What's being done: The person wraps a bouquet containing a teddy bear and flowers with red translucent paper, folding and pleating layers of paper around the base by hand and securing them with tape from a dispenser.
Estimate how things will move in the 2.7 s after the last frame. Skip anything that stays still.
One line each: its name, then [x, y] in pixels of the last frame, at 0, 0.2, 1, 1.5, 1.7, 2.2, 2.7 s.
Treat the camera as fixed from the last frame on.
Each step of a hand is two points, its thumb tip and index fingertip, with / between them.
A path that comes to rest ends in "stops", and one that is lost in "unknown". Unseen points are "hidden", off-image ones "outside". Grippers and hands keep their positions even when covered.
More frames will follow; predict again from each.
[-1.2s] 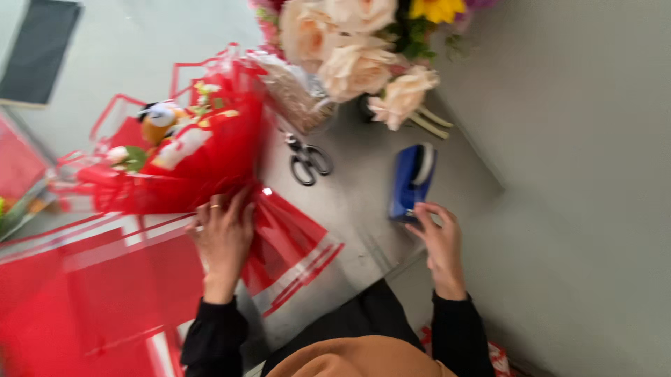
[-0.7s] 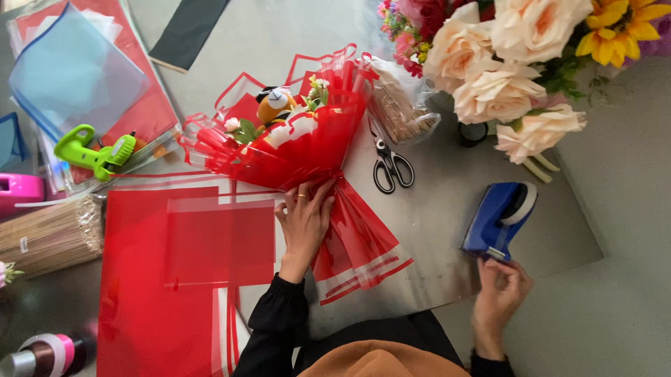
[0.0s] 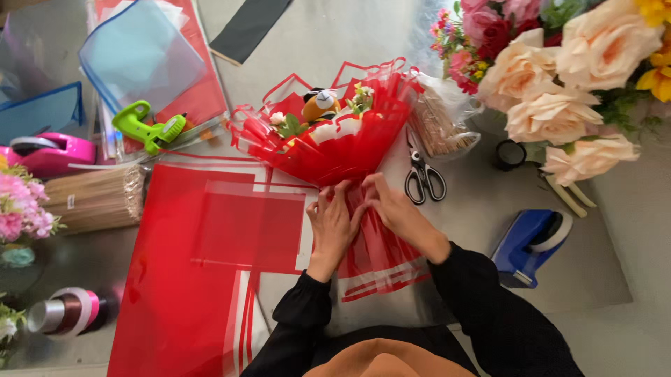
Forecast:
left hand: [365, 205]/[348, 181] [364, 204]/[345, 181] [361, 209]/[341, 182] [362, 210]/[347, 186] [363, 207]/[342, 185] [364, 205]/[343, 188] [332, 204]/[341, 197]
right hand: [367, 201]/[360, 181] [362, 189]/[357, 178] [355, 178]/[356, 171] [356, 179]/[356, 168] [356, 180]/[355, 170] [368, 176]/[367, 170] [405, 198]/[403, 183]

